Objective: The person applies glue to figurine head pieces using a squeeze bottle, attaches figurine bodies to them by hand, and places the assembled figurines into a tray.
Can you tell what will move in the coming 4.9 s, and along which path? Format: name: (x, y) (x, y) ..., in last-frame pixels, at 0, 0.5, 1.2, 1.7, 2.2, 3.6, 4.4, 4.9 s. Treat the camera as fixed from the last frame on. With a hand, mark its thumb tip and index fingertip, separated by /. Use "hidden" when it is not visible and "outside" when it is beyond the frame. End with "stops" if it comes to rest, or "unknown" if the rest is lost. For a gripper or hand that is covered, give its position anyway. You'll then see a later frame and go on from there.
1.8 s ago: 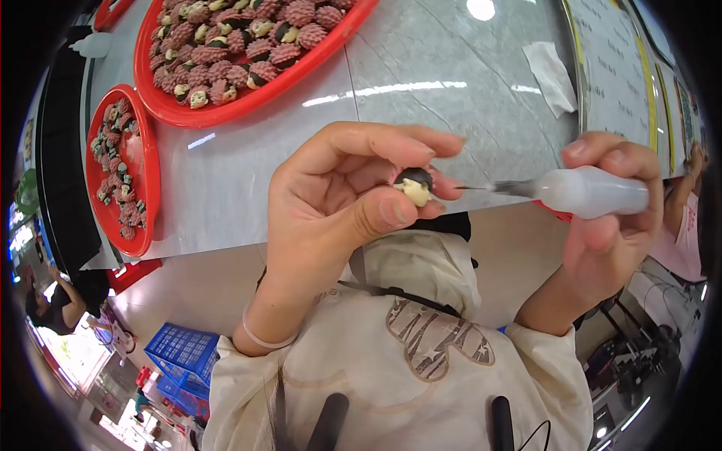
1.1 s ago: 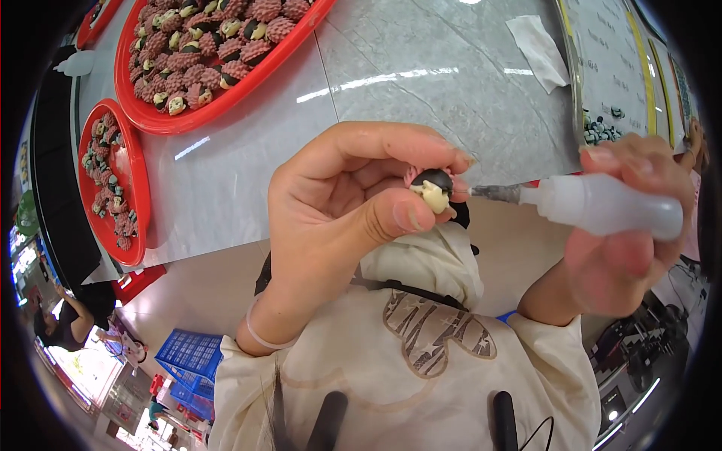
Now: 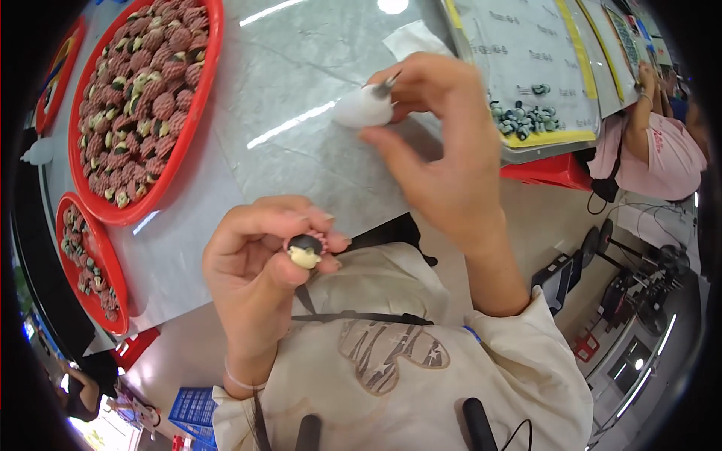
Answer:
pink-haired figurine head: (305, 249) (322, 245) (312, 242) (332, 252) (338, 262) (332, 268) (329, 263) (328, 263)
blue-grey figurine body: hidden hidden (542, 128) (463, 207) (395, 252) (366, 260) (349, 253) (357, 263)
left hand: (294, 275)/(295, 222) (314, 266)/(312, 216) (306, 262)/(304, 207) (329, 273)/(324, 205) (336, 283)/(325, 220) (320, 293)/(326, 233) (328, 290)/(307, 251) (329, 296)/(310, 238)
right hand: (385, 131)/(401, 87) (556, 111)/(552, 93) (574, 127)/(548, 103) (498, 221)/(469, 171) (411, 280)/(421, 214) (360, 320)/(377, 244) (334, 303)/(355, 238) (358, 299)/(367, 248)

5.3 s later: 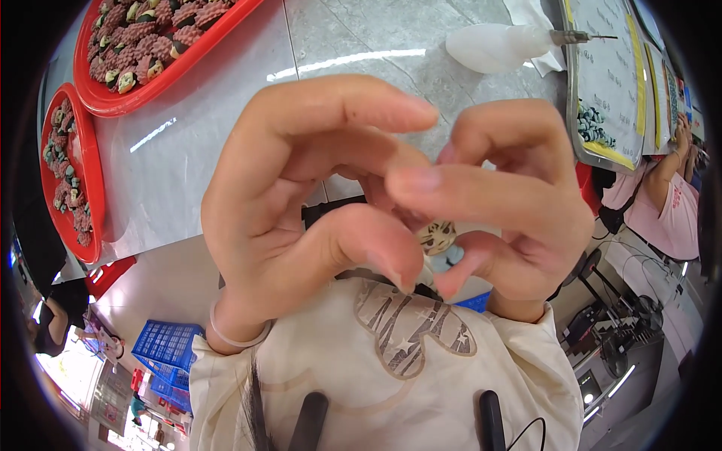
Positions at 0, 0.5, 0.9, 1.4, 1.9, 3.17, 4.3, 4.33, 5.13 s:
translucent glue squeeze bottle: (500, 47) (500, 47) (500, 47) (500, 47) (500, 47) (651, 170) (581, 68) (557, 56) (526, 60)
pink-haired figurine head: (435, 233) (460, 169) (443, 185) (393, 221) hidden hidden hidden hidden hidden
blue-grey figurine body: (447, 258) (437, 193) (424, 208) (370, 234) hidden hidden hidden hidden hidden
pink-haired figurine head: hidden hidden hidden hidden hidden (349, 151) (386, 168) (386, 168) (385, 175)
left hand: (444, 254)/(371, 99) (417, 207)/(403, 167) (404, 203)/(397, 183) (396, 228)/(377, 194) unknown
right hand: (435, 295)/(446, 195) (418, 216)/(491, 115) (412, 237)/(463, 146) (366, 263)/(405, 179) (413, 196)/(437, 162) (665, 267)/(645, 112) (593, 133)/(610, 85) (558, 108)/(589, 70) (615, 127)/(624, 101)

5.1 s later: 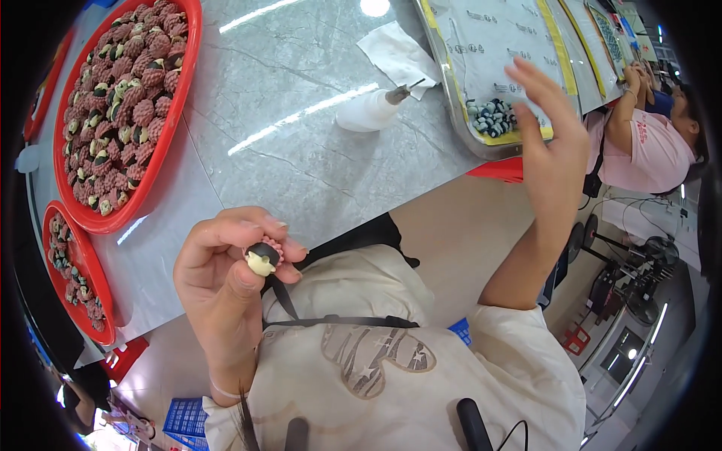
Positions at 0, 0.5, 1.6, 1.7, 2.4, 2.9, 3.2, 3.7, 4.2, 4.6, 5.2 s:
translucent glue squeeze bottle: (370, 110) (370, 110) (370, 110) (370, 110) (370, 110) (370, 110) (352, 138) (429, 169) (357, 218) (399, 257) (343, 116)
pink-haired figurine head: (263, 257) (265, 268) (299, 294) (299, 295) (43, 302) hidden hidden hidden hidden hidden hidden
blue-grey figurine body: hidden (518, 109) (333, 289) (329, 290) (48, 315) hidden hidden hidden hidden hidden hidden
pink-haired figurine head: hidden hidden hidden hidden hidden hidden (100, 212) (234, 244) (243, 266) (248, 263) (254, 259)
left hand: (245, 272)/(256, 228) (252, 285)/(255, 238) (300, 337)/(293, 267) (305, 337)/(293, 273) unknown
right hand: (520, 108)/(518, 77) (525, 114)/(517, 93) (342, 289)/(345, 292) (339, 290)/(341, 288) (439, 355)/(405, 231) (501, 147)/(485, 113) (366, 144)/(373, 88) (457, 190)/(463, 94) (455, 254)/(417, 120) (462, 290)/(492, 153) (356, 135)/(378, 87)

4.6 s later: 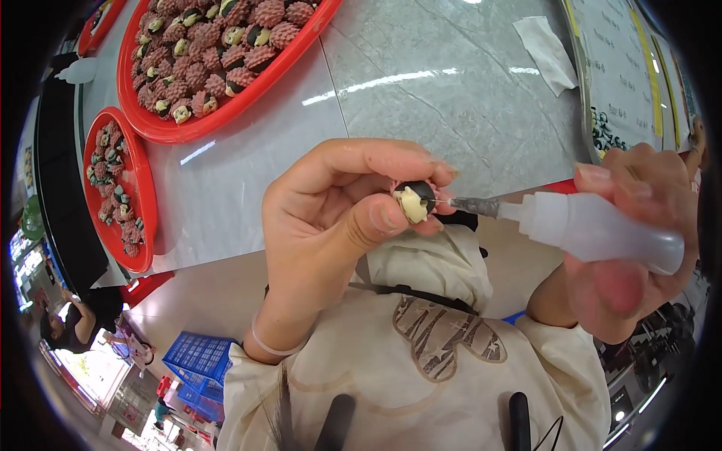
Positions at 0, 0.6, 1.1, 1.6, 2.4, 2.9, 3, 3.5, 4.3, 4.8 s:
translucent glue squeeze bottle: (596, 228) (517, 86) (496, 82) (496, 82) (496, 82) (496, 82) (496, 82) (496, 82) (496, 82) (534, 111)
pink-haired figurine head: (414, 201) (413, 199) (419, 200) (398, 226) (388, 299) (381, 294) (382, 286) (317, 261) hidden hidden
blue-grey figurine body: hidden hidden hidden (638, 157) (453, 297) (410, 298) (407, 287) (333, 274) hidden hidden
pink-haired figurine head: hidden hidden hidden hidden hidden hidden hidden hidden (167, 55) (351, 183)
left hand: (405, 217)/(409, 155) (405, 212)/(399, 163) (408, 209)/(399, 169) (379, 239)/(382, 188) (377, 325)/(383, 246) (370, 330)/(367, 261) (377, 325)/(366, 264) (320, 290)/(328, 217) (175, 58)/(168, 43) (338, 191)/(346, 131)
right hand: (615, 271)/(646, 167) (508, 108)/(545, 72) (614, 142)/(611, 116) (652, 161)/(640, 136) (473, 325)/(473, 253) (402, 318)/(429, 299) (402, 301)/(423, 289) (392, 329)/(399, 281) (573, 130)/(582, 98) (579, 115)/(522, 75)

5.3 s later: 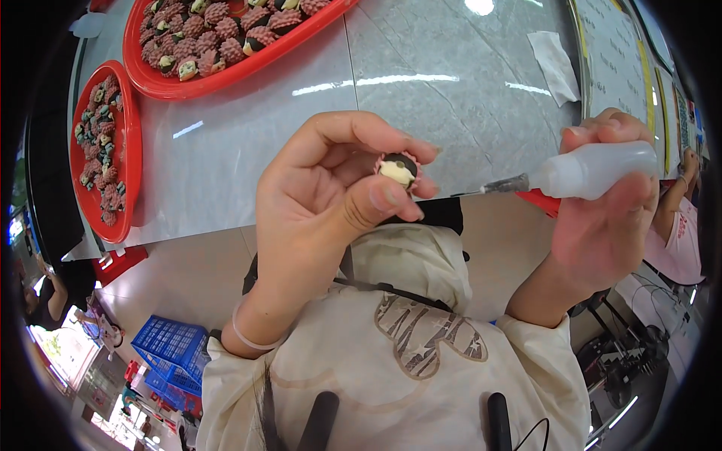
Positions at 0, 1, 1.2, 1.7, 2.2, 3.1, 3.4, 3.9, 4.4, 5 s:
translucent glue squeeze bottle: (592, 170) (614, 214) (584, 133) (511, 90) stops
pink-haired figurine head: (397, 170) (420, 197) (428, 198) (428, 195) (448, 195) (483, 229) (478, 234) (473, 223) (457, 206) (366, 161)
blue-grey figurine body: hidden hidden hidden hidden (617, 155) (511, 235) (499, 239) (497, 233) (477, 226) (341, 175)
white tissue: (554, 67) (554, 67) (554, 67) (554, 67) (554, 67) (554, 67) (554, 67) (554, 67) (554, 67) (545, 53)
left hand: (404, 194)/(397, 143) (429, 221)/(419, 158) (439, 221)/(430, 162) (431, 207)/(414, 164) (451, 211)/(434, 165) (491, 262)/(464, 186) (476, 267)/(451, 207) (485, 252)/(455, 193) (475, 312)/(451, 163) (362, 195)/(349, 114)
right hand: (643, 191)/(593, 122) (624, 266)/(645, 174) (602, 162)/(614, 127) (612, 151)/(612, 125) (622, 168)/(626, 148) (498, 279)/(540, 224) (485, 254)/(528, 239) (466, 274)/(516, 241) (462, 259)/(510, 226) (573, 86)/(569, 62)

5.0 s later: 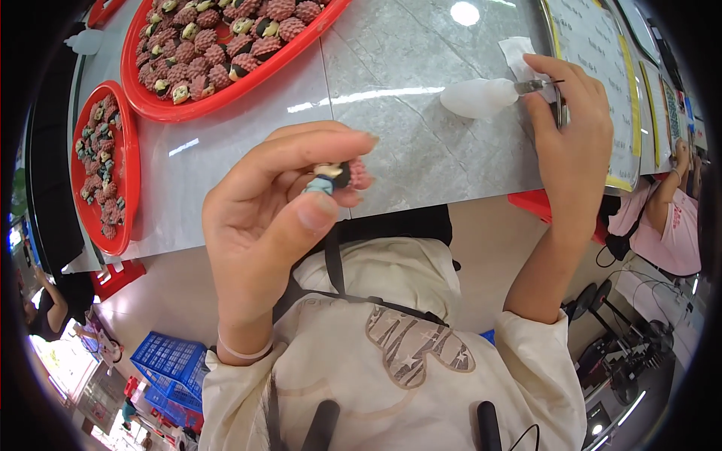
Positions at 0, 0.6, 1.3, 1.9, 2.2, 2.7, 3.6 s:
pink-haired figurine head: (342, 174) (379, 195) (357, 191) (226, 155) hidden hidden hidden
blue-grey figurine body: (320, 186) (376, 230) (359, 229) (234, 178) hidden hidden hidden
white tissue: (523, 61) (639, 189) (439, 182) (485, 160) (535, 134) (527, 88) (514, 58)
left hand: (334, 202)/(330, 131) (412, 264)/(358, 141) (404, 254)/(310, 125) (265, 170)/(199, 127) (91, 156)/(80, 144) (119, 154)/(96, 128) (119, 148)/(99, 120)
right hand: (551, 91)/(546, 68) (644, 200)/(657, 178) (484, 197)/(481, 183) (533, 173)/(529, 149) (618, 137)/(608, 96) (526, 130)/(520, 110) (526, 111)/(508, 77)

